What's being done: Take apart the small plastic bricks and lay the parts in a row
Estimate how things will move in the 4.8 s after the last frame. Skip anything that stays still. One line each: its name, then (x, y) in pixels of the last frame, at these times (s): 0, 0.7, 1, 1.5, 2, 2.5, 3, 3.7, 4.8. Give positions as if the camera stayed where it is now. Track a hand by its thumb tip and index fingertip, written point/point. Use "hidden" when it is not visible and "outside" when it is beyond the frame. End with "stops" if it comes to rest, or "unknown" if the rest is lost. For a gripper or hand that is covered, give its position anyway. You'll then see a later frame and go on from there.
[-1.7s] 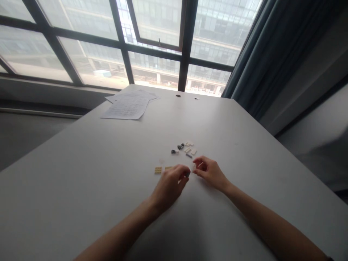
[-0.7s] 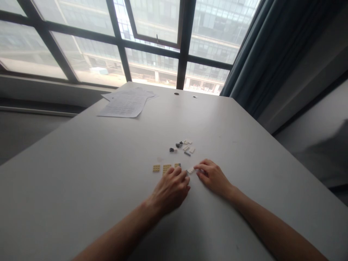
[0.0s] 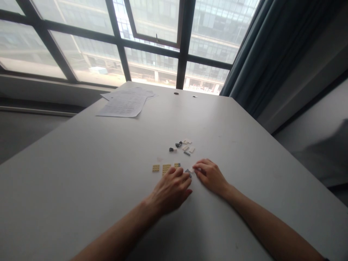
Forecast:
gray narrow plate: (187, 153) (187, 153) (187, 153) (187, 153) (187, 153) (187, 153) (187, 153) (186, 154) (181, 161)
left hand: (191, 191)/(191, 184) (191, 190)/(192, 176) (191, 189)/(192, 175) (148, 148)/(147, 147) (149, 150)/(149, 150) (150, 150)/(149, 150) (150, 150)/(150, 150) (158, 155)/(159, 154) (178, 170)/(179, 167)
right hand: (196, 170)/(192, 169) (194, 171)/(190, 168) (194, 171)/(190, 168) (189, 174)/(188, 165) (188, 172)/(186, 165) (189, 170)/(188, 161) (189, 170)/(189, 163) (190, 154)/(188, 155) (180, 164)/(183, 160)

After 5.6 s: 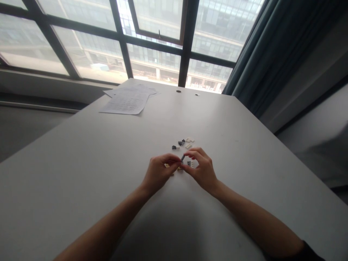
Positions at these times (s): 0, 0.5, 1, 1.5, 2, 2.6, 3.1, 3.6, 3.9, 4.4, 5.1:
gray narrow plate: (183, 157) (191, 162) (190, 164) stops
white studded plate: (189, 146) (189, 146) (189, 146) (189, 146) (189, 146) (189, 146) (189, 146) (187, 146) (187, 146) (180, 156) (182, 157)
left hand: (181, 163)/(181, 162) (176, 158)/(177, 157) (177, 159)/(178, 157) (177, 159)/(178, 157) (176, 159)/(177, 158) (175, 158)/(176, 157) (153, 146)/(153, 144) (157, 151)/(158, 149) (162, 154)/(164, 152) (177, 161)/(179, 154) (177, 160)/(179, 155)
right hand: (182, 165)/(184, 157) (192, 167)/(190, 159) (189, 170)/(186, 161) (187, 170)/(186, 161) (193, 170)/(191, 160) (191, 169)/(189, 162) (194, 151)/(194, 146) (187, 148)/(189, 146) (187, 148)/(189, 146) (183, 158)/(179, 158) (181, 166)/(183, 154)

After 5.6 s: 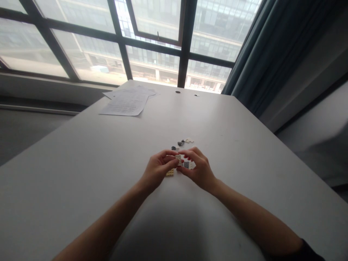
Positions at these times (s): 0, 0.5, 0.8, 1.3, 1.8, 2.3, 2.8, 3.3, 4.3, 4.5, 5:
white studded plate: (178, 159) (185, 161) (197, 164) (194, 166) stops
small white brick: (177, 148) (177, 148) (177, 148) (177, 148) (177, 148) (177, 148) (184, 149) (185, 159) (192, 159) stops
left hand: (180, 160)/(178, 156) (179, 159)/(179, 159) (173, 154)/(170, 154) (168, 151)/(166, 151) (163, 148)/(162, 148) (173, 151)/(175, 146) (182, 150)/(184, 149) (184, 161)/(184, 160) (182, 159)/(182, 161) stops
right hand: (178, 167)/(178, 155) (186, 167)/(185, 155) (202, 166)/(198, 159) (197, 170)/(194, 163) (196, 167)/(194, 160) (202, 156)/(200, 152) (196, 155)/(193, 154) (186, 161)/(186, 159) (195, 159)/(194, 160) stops

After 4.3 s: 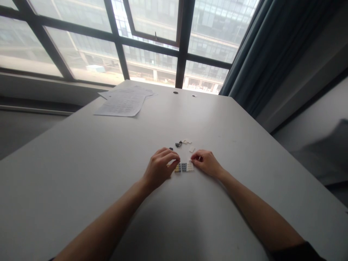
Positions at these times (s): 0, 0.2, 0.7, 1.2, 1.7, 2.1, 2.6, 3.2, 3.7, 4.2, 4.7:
white flat tile: (192, 149) (192, 149) (192, 149) (192, 149) hidden hidden hidden (188, 165) (192, 183) (192, 182) (193, 178)
white flat tile: (189, 142) (189, 142) (189, 142) (189, 142) (189, 142) (189, 140) (189, 142) (188, 163) (187, 185) (189, 182) (189, 178)
left hand: (179, 160)/(179, 162) (179, 160)/(179, 162) (179, 160)/(179, 163) (175, 157)/(176, 155) (172, 154)/(173, 154) (171, 154)/(173, 154) (174, 156)/(175, 153) (187, 169)/(187, 168) (186, 194)/(180, 191) (189, 198)/(190, 188) (189, 197)/(191, 184)
right hand: (193, 160)/(191, 161) (192, 160)/(191, 160) (191, 160)/(191, 161) (191, 151)/(192, 147) (192, 142)/(190, 138) (191, 145)/(185, 138) (189, 145)/(186, 142) (187, 171)/(185, 163) (193, 190)/(189, 178) (198, 189)/(194, 185) (197, 188)/(192, 179)

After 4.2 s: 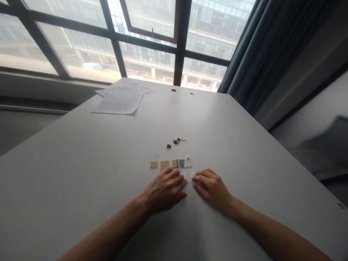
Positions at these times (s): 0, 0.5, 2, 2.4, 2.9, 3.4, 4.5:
small white plate: (183, 138) (183, 138) (183, 138) (188, 141) (177, 157) (182, 152) (187, 154)
left hand: (186, 193)/(187, 184) (187, 193)/(188, 180) (149, 147)/(149, 146) (150, 148)/(150, 147) (174, 162)/(174, 158) (173, 162)/(172, 164) (166, 158)/(165, 159)
right hand: (195, 184)/(191, 181) (194, 183)/(190, 175) (185, 140)/(181, 139) (191, 143)/(187, 142) (181, 158)/(181, 159) (183, 152)/(184, 151) (189, 152)/(188, 153)

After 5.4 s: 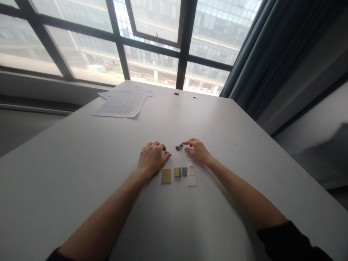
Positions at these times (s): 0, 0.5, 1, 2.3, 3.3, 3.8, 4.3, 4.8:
left hand: (170, 153)/(166, 151) (175, 151)/(176, 150) (173, 150)/(172, 152) (171, 158)/(175, 160) (173, 162)/(173, 161) stops
right hand: (186, 148)/(182, 144) (186, 148)/(181, 144) (182, 149)/(180, 150) (180, 161)/(177, 163) (177, 162)/(177, 160) (179, 160)/(177, 161) (181, 159)/(175, 160) (179, 161)/(177, 162)

